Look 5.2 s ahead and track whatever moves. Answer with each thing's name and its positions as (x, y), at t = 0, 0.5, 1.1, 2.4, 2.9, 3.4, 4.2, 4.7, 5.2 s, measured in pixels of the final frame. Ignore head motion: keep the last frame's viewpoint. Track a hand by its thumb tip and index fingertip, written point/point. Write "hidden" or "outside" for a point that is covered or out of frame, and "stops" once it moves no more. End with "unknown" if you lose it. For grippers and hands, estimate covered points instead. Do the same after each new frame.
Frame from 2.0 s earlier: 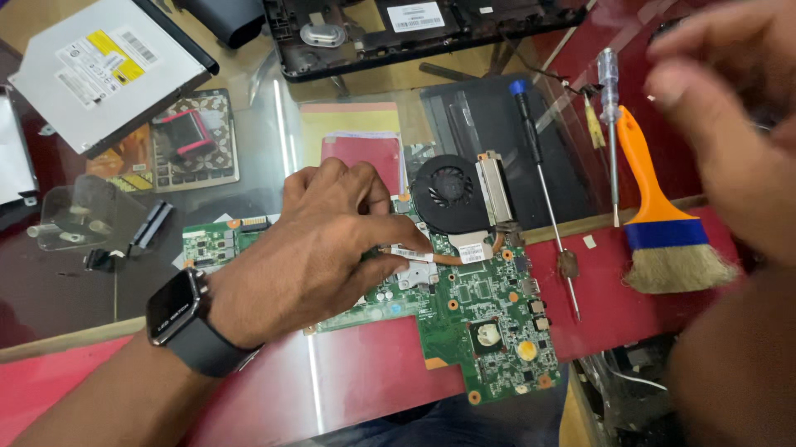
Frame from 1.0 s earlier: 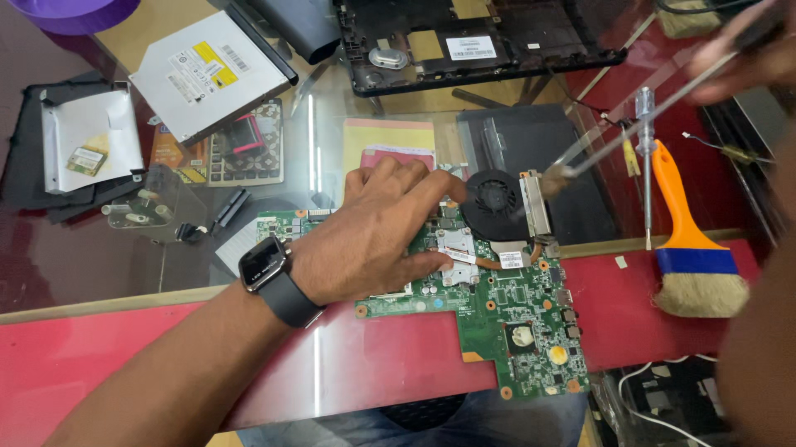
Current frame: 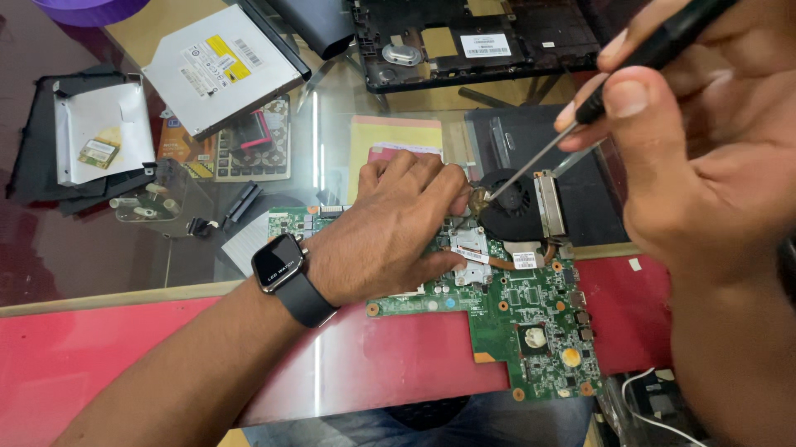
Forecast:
black screwdriver with blue cap: (576, 124) (568, 128) (564, 142) (541, 144) (538, 154) (517, 156) (496, 139) (501, 143) (629, 165)
left hand: (463, 276)/(456, 219) (462, 275)/(460, 218) (463, 273)/(463, 219) (459, 271)/(467, 202) (464, 271)/(459, 216) (462, 271)/(452, 214) stops
right hand: (620, 67)/(622, 62) (613, 74)/(621, 62) (608, 98)/(614, 69) (636, 82)/(614, 45) (607, 95)/(589, 88) (526, 93)/(569, 81) (484, 85)/(541, 88) (505, 93)/(596, 29) (676, 128)/(653, 118)

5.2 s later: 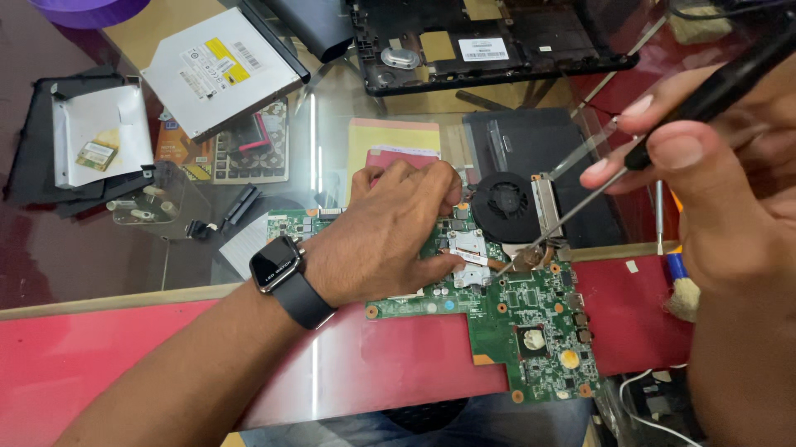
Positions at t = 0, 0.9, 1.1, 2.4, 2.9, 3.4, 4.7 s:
black screwdriver with blue cap: (626, 169) (593, 212) (582, 210) (581, 230) (615, 231) (607, 226) (601, 211)
left hand: (460, 275)/(448, 218) (459, 274)/(452, 222) (460, 274)/(462, 224) (476, 274)/(502, 283) (476, 276)/(482, 286) (479, 282)/(481, 289) (475, 280)/(476, 283)
right hand: (671, 132)/(649, 123) (646, 192)/(593, 153) (634, 193)/(572, 153) (588, 221)/(594, 189) (710, 171)/(697, 107) (788, 166)/(686, 76) (707, 199)/(700, 202)

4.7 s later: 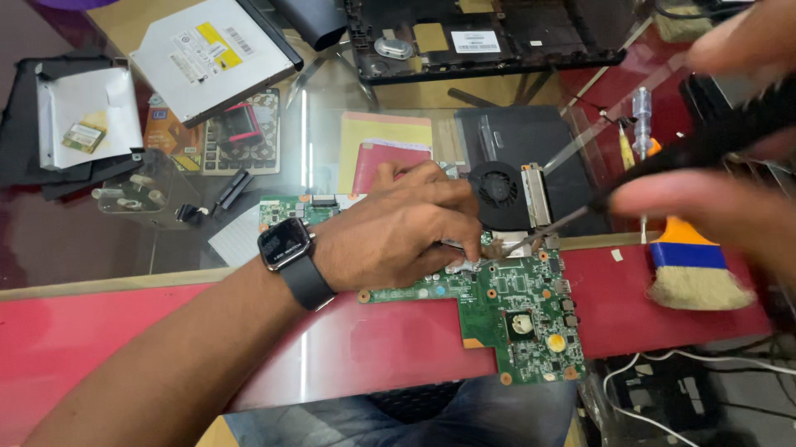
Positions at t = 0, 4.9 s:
black screwdriver with blue cap: (590, 207) (613, 210)
left hand: (468, 270)/(469, 273) (463, 245)/(448, 259)
right hand: (691, 196)/(684, 199) (710, 178)/(672, 111)

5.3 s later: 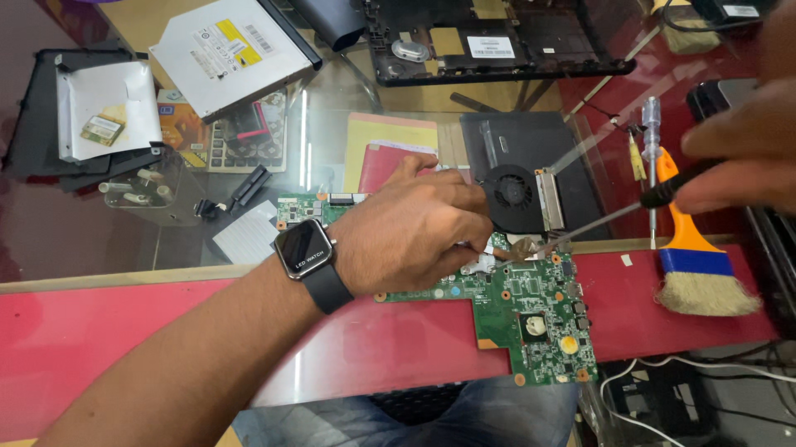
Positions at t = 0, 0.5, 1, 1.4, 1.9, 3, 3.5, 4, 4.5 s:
black screwdriver with blue cap: (641, 204) (621, 225) (613, 228) (627, 200) (595, 146) (543, 133) (537, 142) (525, 156) (531, 153)
left hand: (477, 255)/(463, 264) (480, 258)/(464, 263) (476, 254)/(466, 262) (481, 262)/(472, 260) (466, 237)/(487, 211) (469, 219)/(472, 212) (485, 219)/(470, 218) (496, 216)/(494, 207) (494, 212)/(480, 215)
right hand: (739, 227)/(686, 192) (669, 238)/(629, 204) (649, 251)/(618, 174) (644, 217)/(628, 124) (654, 56)/(612, 74) (670, 13)/(598, 14) (675, 20)/outside (582, 68)/(575, 79) (620, 60)/(594, 49)

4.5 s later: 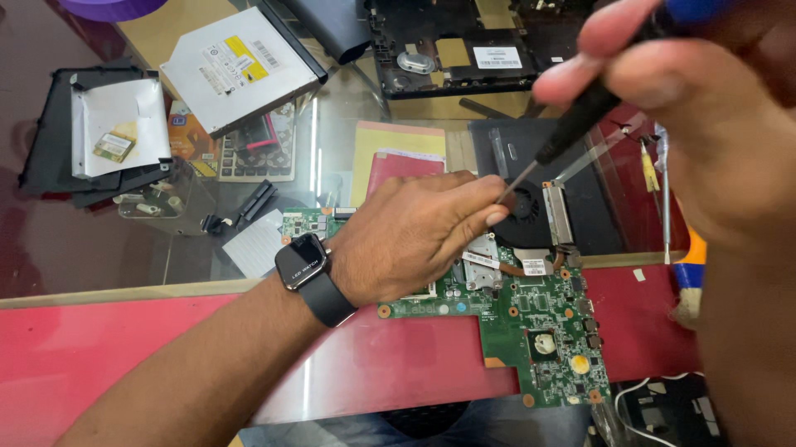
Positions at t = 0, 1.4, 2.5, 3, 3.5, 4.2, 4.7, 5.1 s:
black screwdriver with blue cap: (537, 161) (553, 149) (581, 107) (551, 124) (536, 117) (541, 144) (581, 151) (553, 136)
left hand: (500, 220)/(486, 223) (520, 192)/(532, 167) (578, 127)/(579, 113) (584, 147)/(547, 129) (554, 144)/(507, 151) (526, 223)/(494, 210) (515, 221)/(488, 214) (504, 219)/(479, 209)
right hand: (628, 66)/(601, 56) (648, 56)/outside (649, 36)/outside (612, 49)/outside (614, 51)/outside (567, 85)/outside (648, 110)/outside (628, 55)/(591, 33)

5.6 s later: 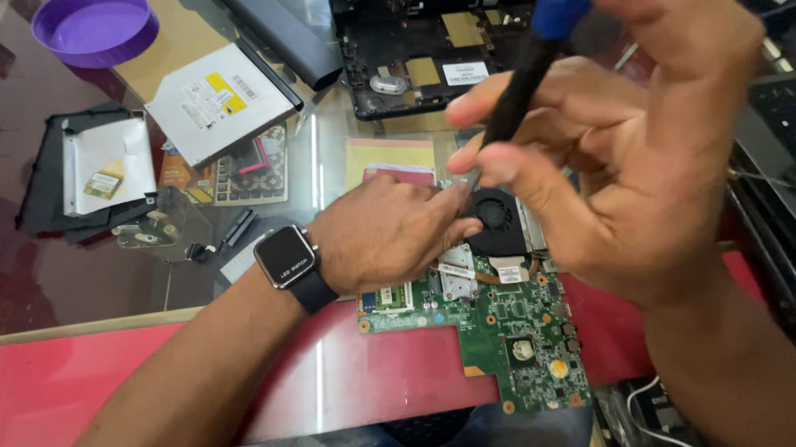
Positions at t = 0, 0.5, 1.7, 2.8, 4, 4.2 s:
black screwdriver with blue cap: (481, 164) (571, 201) (537, 249) (539, 183) (523, 167) (522, 165)
left hand: (474, 238)/(460, 212) (511, 294)/(482, 265) (501, 306)/(489, 278) (489, 248)/(470, 229) (506, 221)/(502, 214) (507, 219)/(499, 215)
right hand: (484, 149)/(601, 5) (602, 157)/(589, 134) (636, 178)/(634, 100) (622, 138)/(605, 81) (622, 72)/(570, 48) (516, 86)/(560, 74)

